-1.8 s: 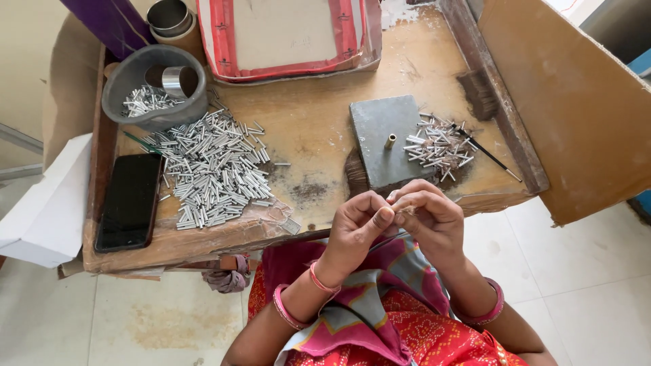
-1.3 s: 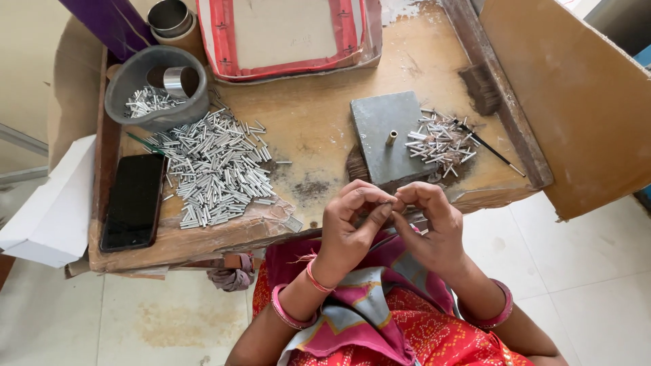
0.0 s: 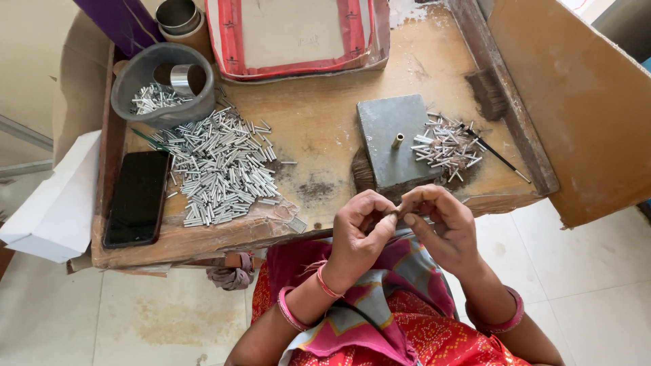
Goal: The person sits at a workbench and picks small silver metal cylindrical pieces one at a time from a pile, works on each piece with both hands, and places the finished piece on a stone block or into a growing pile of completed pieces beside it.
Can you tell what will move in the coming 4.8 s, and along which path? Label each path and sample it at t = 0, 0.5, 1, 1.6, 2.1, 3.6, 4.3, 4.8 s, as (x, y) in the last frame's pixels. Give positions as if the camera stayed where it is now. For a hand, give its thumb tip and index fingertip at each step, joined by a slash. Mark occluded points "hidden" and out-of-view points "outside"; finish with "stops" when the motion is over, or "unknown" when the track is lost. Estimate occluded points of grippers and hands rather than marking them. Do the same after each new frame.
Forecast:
small silver metal tube: (397, 210) (353, 206) (346, 211) (338, 217) (362, 211) (383, 216) (428, 155) hidden
left hand: (392, 217)/(393, 218) (351, 210)/(350, 205) (361, 241)/(361, 229) (331, 212)/(335, 205) (359, 218)/(357, 196) (380, 219)/(373, 219) (350, 124)/(358, 119) (311, 124)/(336, 117)
right hand: (408, 218)/(409, 200) (405, 214)/(407, 208) (381, 218)/(380, 206) (370, 193)/(367, 180) (374, 221)/(370, 212) (386, 217)/(389, 209) (434, 149)/(440, 152) (359, 177)/(355, 167)

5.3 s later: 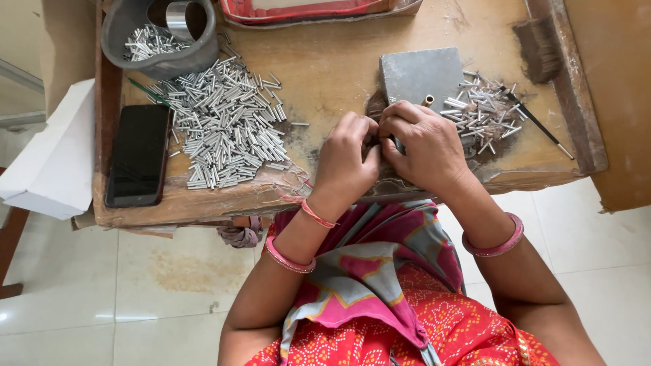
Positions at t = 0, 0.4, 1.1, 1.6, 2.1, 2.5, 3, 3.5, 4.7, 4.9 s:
small silver metal tube: hidden hidden hidden hidden (405, 188) (413, 203) (416, 175) (424, 190) (435, 189) (436, 188)
tuft of brown bristles: hidden (393, 145) (407, 178) (404, 184) (410, 173) (423, 183) (425, 183) (431, 189) hidden hidden
left hand: (375, 144)/(373, 129) (382, 150)/(381, 132) (402, 177)/(399, 177) (307, 126)/(310, 118) (397, 173)/(405, 166) (408, 186)/(421, 177) (412, 187)/(419, 182) (420, 193)/(414, 190) (429, 191)/(423, 190) (429, 191)/(423, 187)
right hand: (385, 143)/(387, 135) (406, 147)/(404, 143) (408, 189)/(415, 169) (414, 181)/(414, 174) (419, 177)/(415, 174) (433, 178)/(425, 177) (442, 192)/(441, 184) (440, 192)/(440, 187) (444, 191)/(448, 182) (442, 191)/(455, 185)

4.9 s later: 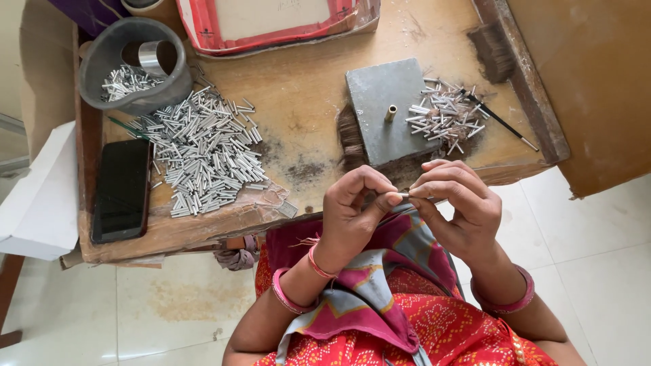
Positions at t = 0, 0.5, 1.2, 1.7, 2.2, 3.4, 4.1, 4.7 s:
small silver metal tube: (403, 194) (410, 198) (404, 183) (435, 129) hidden hidden hidden hidden
tuft of brown bristles: hidden hidden hidden hidden hidden hidden (383, 194) (373, 205)
left hand: (398, 198)/(392, 194) (402, 199)/(394, 204) (395, 180)/(391, 189) (355, 132)/(350, 110) (343, 113)/(344, 105) (351, 168)/(349, 160) (372, 195)/(369, 192) (331, 190)/(330, 185)
right hand: (409, 197)/(418, 190) (409, 199)/(418, 194) (408, 184)/(413, 178) (435, 132)/(445, 127) (353, 180)/(351, 171) (361, 164)/(359, 156) (390, 206)/(380, 191) (381, 204)/(385, 199)

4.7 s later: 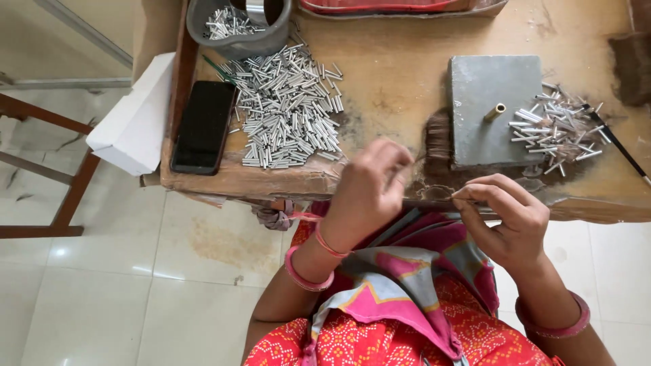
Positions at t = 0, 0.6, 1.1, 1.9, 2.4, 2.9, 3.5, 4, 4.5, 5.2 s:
small silver metal tube: hidden hidden (472, 207) (474, 183) (480, 198) (482, 196) (492, 199) (491, 201) (493, 210) (481, 184)
tuft of brown bristles: (450, 196) (455, 190) (480, 179) (485, 195) (488, 199) hidden hidden hidden hidden hidden
left hand: (407, 170)/(408, 165) (384, 155)/(397, 144) (470, 179)/(478, 171) (460, 191)/(469, 188) (472, 202)/(465, 198) (476, 202)/(471, 196) (477, 198)/(473, 198) (483, 206)/(472, 200) (493, 211)/(473, 208) (472, 183)/(464, 186)
right hand: (459, 197)/(466, 193) (465, 191)/(471, 185) (490, 176)/(479, 176) (501, 206)/(502, 199) (496, 204)/(499, 199) (489, 204)/(491, 189) (503, 205)/(511, 193) (497, 204)/(511, 201) (497, 211)/(508, 208) (485, 191)/(496, 182)

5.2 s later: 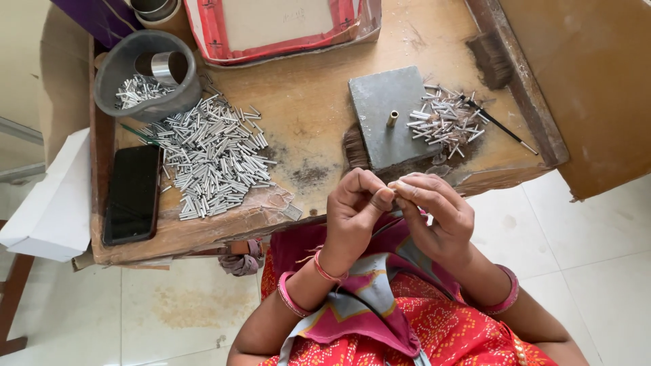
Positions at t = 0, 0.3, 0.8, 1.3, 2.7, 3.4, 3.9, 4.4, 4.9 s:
small silver metal tube: (394, 191) (416, 144) (424, 136) hidden hidden hidden hidden hidden hidden
tuft of brown bristles: hidden hidden hidden hidden (388, 191) (365, 200) (379, 198) (387, 181) (387, 196)
left hand: (388, 192)/(382, 196) (405, 187)/(364, 130) (367, 143)/(349, 110) (312, 133)/(339, 119) (376, 196)/(379, 188) (345, 188)/(343, 180) (288, 168)/(292, 159) (380, 188)/(379, 182) (380, 201)/(383, 189)
right hand: (398, 196)/(401, 187) (430, 144)/(434, 142) (431, 144)/(434, 143) (361, 173)/(355, 160) (393, 193)/(384, 190) (378, 200)/(377, 193) (387, 195)/(391, 188) (402, 180)/(393, 180) (400, 199)/(388, 187)

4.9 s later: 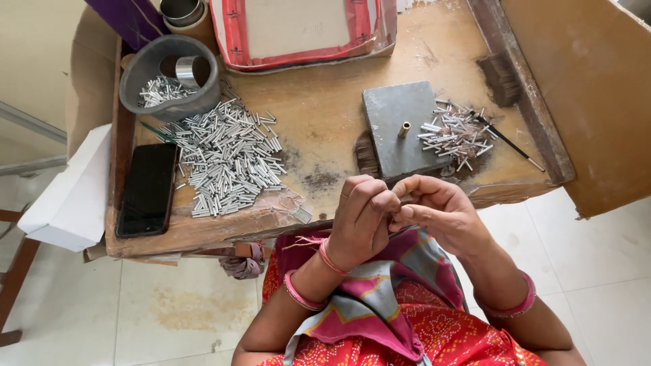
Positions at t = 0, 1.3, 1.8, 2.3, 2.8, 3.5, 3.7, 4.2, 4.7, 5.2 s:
small silver metal tube: hidden (401, 202) (400, 202) (402, 201) (400, 204) (363, 190) (371, 193) (357, 184) (382, 201) (386, 199)
tuft of brown bristles: (397, 203) (407, 201) hidden hidden hidden (373, 187) (371, 185) (365, 182) hidden hidden
left hand: (391, 206)/(394, 195) (398, 206)/(387, 205) (397, 206)/(388, 204) (399, 207)/(392, 202) (400, 207)/(393, 206) (361, 192)/(351, 190) (373, 196)/(364, 193) (352, 187)/(344, 187) (373, 195)/(372, 202) (380, 194)/(375, 199)
right hand: (409, 206)/(397, 194) (417, 204)/(415, 200) (409, 205)/(403, 195) (409, 208)/(410, 186) (410, 207)/(409, 197) (381, 196)/(378, 166) (382, 196)/(382, 187) (375, 192)/(373, 177) (390, 201)/(393, 194) (393, 201)/(398, 195)

